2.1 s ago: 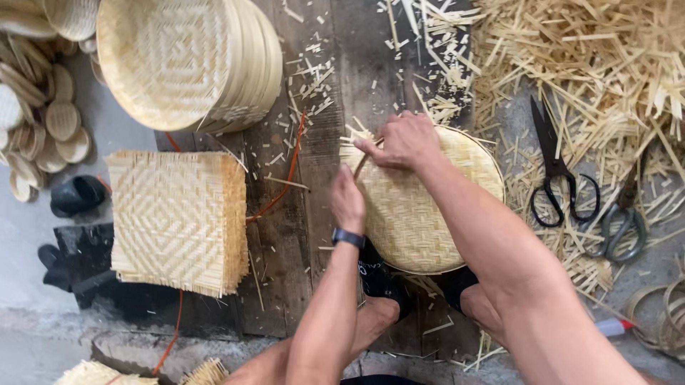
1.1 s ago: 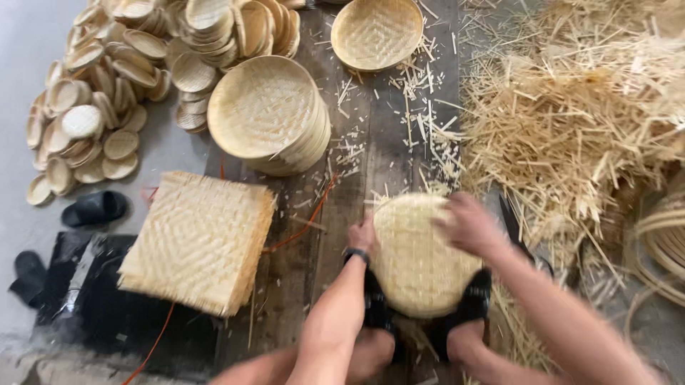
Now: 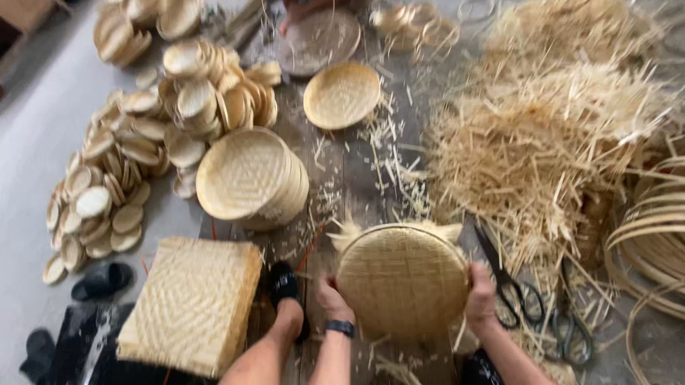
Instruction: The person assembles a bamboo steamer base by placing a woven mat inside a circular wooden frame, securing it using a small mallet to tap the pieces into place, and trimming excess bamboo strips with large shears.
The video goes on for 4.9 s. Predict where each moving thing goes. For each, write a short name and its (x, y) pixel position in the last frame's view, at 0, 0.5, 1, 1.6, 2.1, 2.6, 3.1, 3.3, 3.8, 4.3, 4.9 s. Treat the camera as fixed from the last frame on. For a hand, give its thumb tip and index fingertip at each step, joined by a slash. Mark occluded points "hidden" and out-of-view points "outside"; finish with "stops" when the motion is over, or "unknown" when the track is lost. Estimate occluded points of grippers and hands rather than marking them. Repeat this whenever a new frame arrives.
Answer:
round woven bamboo tray: (402, 283) (416, 303) (410, 301) (405, 302) (403, 303) (405, 304) (398, 304) (399, 303) (398, 304) stops
round wooden mold with legs: hidden (416, 303) (409, 302) (403, 303) (402, 303) (405, 304) (398, 305) (399, 302) (399, 304) (401, 304) (403, 309)
large black shears: (506, 280) (506, 280) (501, 296) (474, 297) (458, 288) (461, 287) (464, 290) (478, 298) (475, 295) (465, 288) (451, 281)
left hand: (322, 275)/(333, 276) (358, 278)/(353, 277) (423, 264)/(373, 270) (437, 300)/(406, 268) (435, 314)/(415, 273) (432, 326)/(423, 281) (419, 339)/(430, 295) (434, 315)/(398, 287) (434, 325)/(410, 292) (427, 341)/(416, 299) (413, 356)/(418, 312)
right hand: (480, 266)/(465, 276) (490, 303)/(485, 305) (501, 329)/(522, 319) (482, 319)/(505, 311) (478, 311)/(495, 305) (474, 308)/(495, 304) (479, 306)/(495, 302) (484, 310)/(508, 311) (485, 311)/(502, 306) (475, 307)/(496, 300) (468, 303)/(487, 292)

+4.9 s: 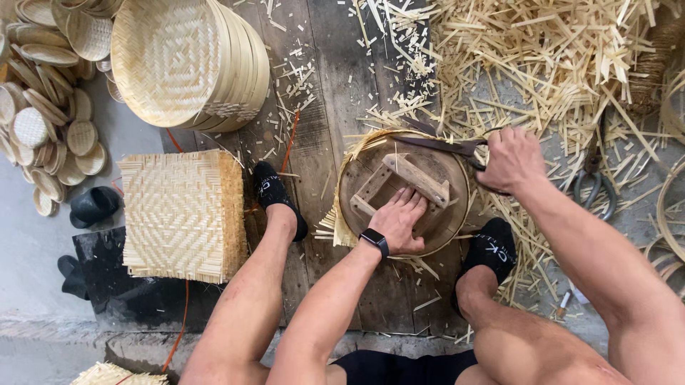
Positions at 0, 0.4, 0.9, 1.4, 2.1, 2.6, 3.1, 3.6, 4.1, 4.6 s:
large black shears: (462, 149) (468, 152) (466, 147) (462, 150) (479, 157) (476, 157) (482, 155) (477, 152) (458, 146) (496, 160)
left hand: (420, 242)/(422, 195) (439, 193)/(386, 160) (433, 208)/(397, 160) (426, 228)/(415, 173) (412, 229)/(417, 192) (431, 220)/(404, 177) (419, 236)/(414, 187) (396, 247)/(415, 201) (402, 247)/(421, 204) (435, 200)/(415, 192)
right hand: (484, 169)/(508, 152) (483, 175)/(514, 159) (482, 169)/(510, 151) (479, 165)/(503, 148) (501, 169)/(519, 166) (505, 161)/(520, 165) (506, 164)/(524, 164) (500, 160)/(521, 161) (489, 152)/(506, 153) (514, 185)/(538, 174)

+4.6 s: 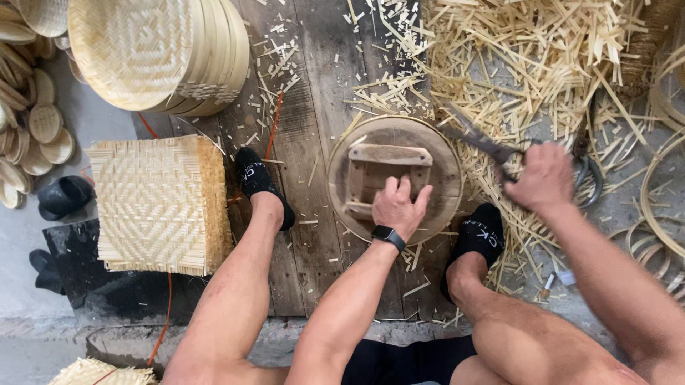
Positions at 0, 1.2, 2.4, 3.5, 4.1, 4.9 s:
round woven bamboo tray: (395, 180) (399, 206) (419, 174) (421, 144) (420, 150) (331, 118)
round wooden mold with legs: (395, 180) (397, 205) (416, 166) (423, 136) (420, 146) (489, 171)
large black shears: (493, 150) (542, 115) stops
left hand: (428, 190)/(408, 181) (438, 130)/(420, 136) (373, 133)/(363, 134) (377, 190)/(379, 193) (371, 187)/(379, 187) (251, 129)/(278, 149)
right hand: (506, 174)/(530, 164) (464, 183)/(461, 185) (485, 181)/(489, 183) (486, 167)/(485, 168) (432, 182)/(440, 149) (518, 171)/(491, 156)

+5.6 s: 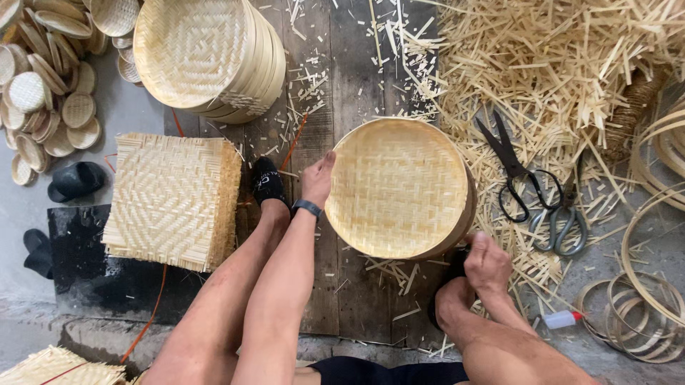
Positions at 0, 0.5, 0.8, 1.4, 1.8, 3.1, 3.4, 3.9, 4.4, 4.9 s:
round woven bamboo tray: (396, 188) (397, 179) (404, 151) (162, 47) (165, 44) (194, 92) stops
square woven bamboo mat: (165, 201) (165, 201) (165, 201) (165, 201) (165, 201) (153, 214) (104, 231) (398, 201) (393, 201) (385, 198)
left hand: (332, 154)/(329, 155) (451, 232)/(451, 207) (370, 208)/(376, 197) (209, 103)/(219, 89) (213, 107)/(216, 84) (198, 252)/(196, 245) (123, 252)/(131, 247) (346, 269)/(352, 258) (334, 209)/(317, 202) (330, 217)/(325, 219)
right hand: (480, 234)/(466, 242) (472, 237)/(474, 242) (472, 241)/(475, 244) (468, 241)/(472, 241) (470, 240)/(474, 240) (447, 253)/(439, 252) (453, 242)/(445, 242) (483, 230)/(466, 235) (456, 219)/(466, 210) (387, 241)/(390, 207)

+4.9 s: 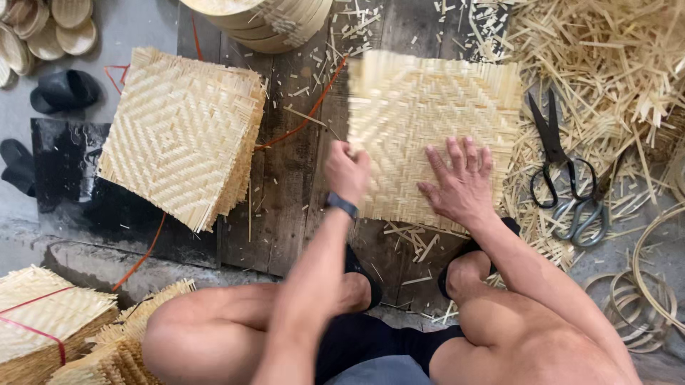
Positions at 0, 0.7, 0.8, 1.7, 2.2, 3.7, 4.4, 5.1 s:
thin bamboo hoop: (669, 269) (669, 269) (669, 269) outside outside (509, 140) (441, 144) (428, 141)
left hand: (363, 152)/(357, 154) (358, 159)/(347, 149) (357, 161)/(348, 150) (340, 140)/(311, 122) (489, 161)/(478, 122) (353, 132)/(365, 163) (346, 132)/(346, 121) (355, 142)/(352, 128)
right hand: (421, 186)/(431, 149) (418, 190)/(425, 153) (419, 191)/(426, 154) (633, 300)/(638, 288) outside (651, 158)/(608, 175) (535, 143)/(535, 132) (500, 150)/(505, 144)

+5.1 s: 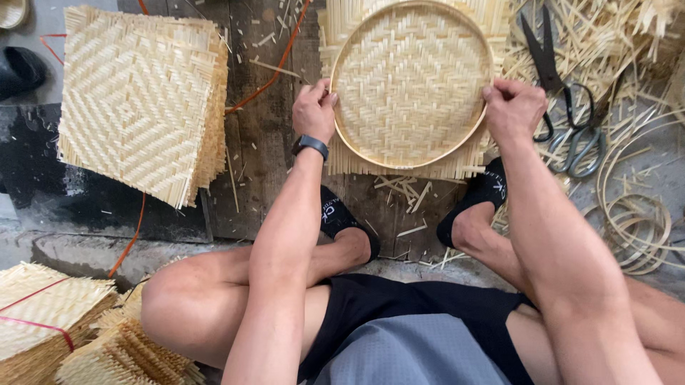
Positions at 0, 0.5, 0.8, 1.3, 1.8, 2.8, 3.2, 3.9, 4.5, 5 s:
square woven bamboo mat: (412, 86) (412, 86) (412, 86) (412, 86) (425, 89) (415, 106) (407, 112) (402, 81) (399, 104) (422, 100)
thin bamboo hoop: (412, 84) (411, 88) (412, 88) (415, 89) (427, 96) (415, 108) (407, 113) (402, 83) (399, 105) (423, 103)
left hand: (335, 97)/(330, 82) (336, 98)/(329, 90) (339, 96)/(332, 90) (340, 99)/(332, 91) (423, 18)/(423, 8) (407, 10)/(394, 35) (364, 37)/(360, 62) (295, 78)/(299, 85) (308, 86)/(321, 90) (323, 76)/(345, 79)
right hand: (489, 88)/(494, 80) (488, 88)/(496, 82) (487, 90)/(495, 84) (485, 94)/(498, 78) (384, 164)/(387, 124) (472, 36)/(462, 69) (470, 40)/(464, 69) (650, 2)/(668, 40) (486, 80)/(464, 94) (518, 88)/(495, 82)

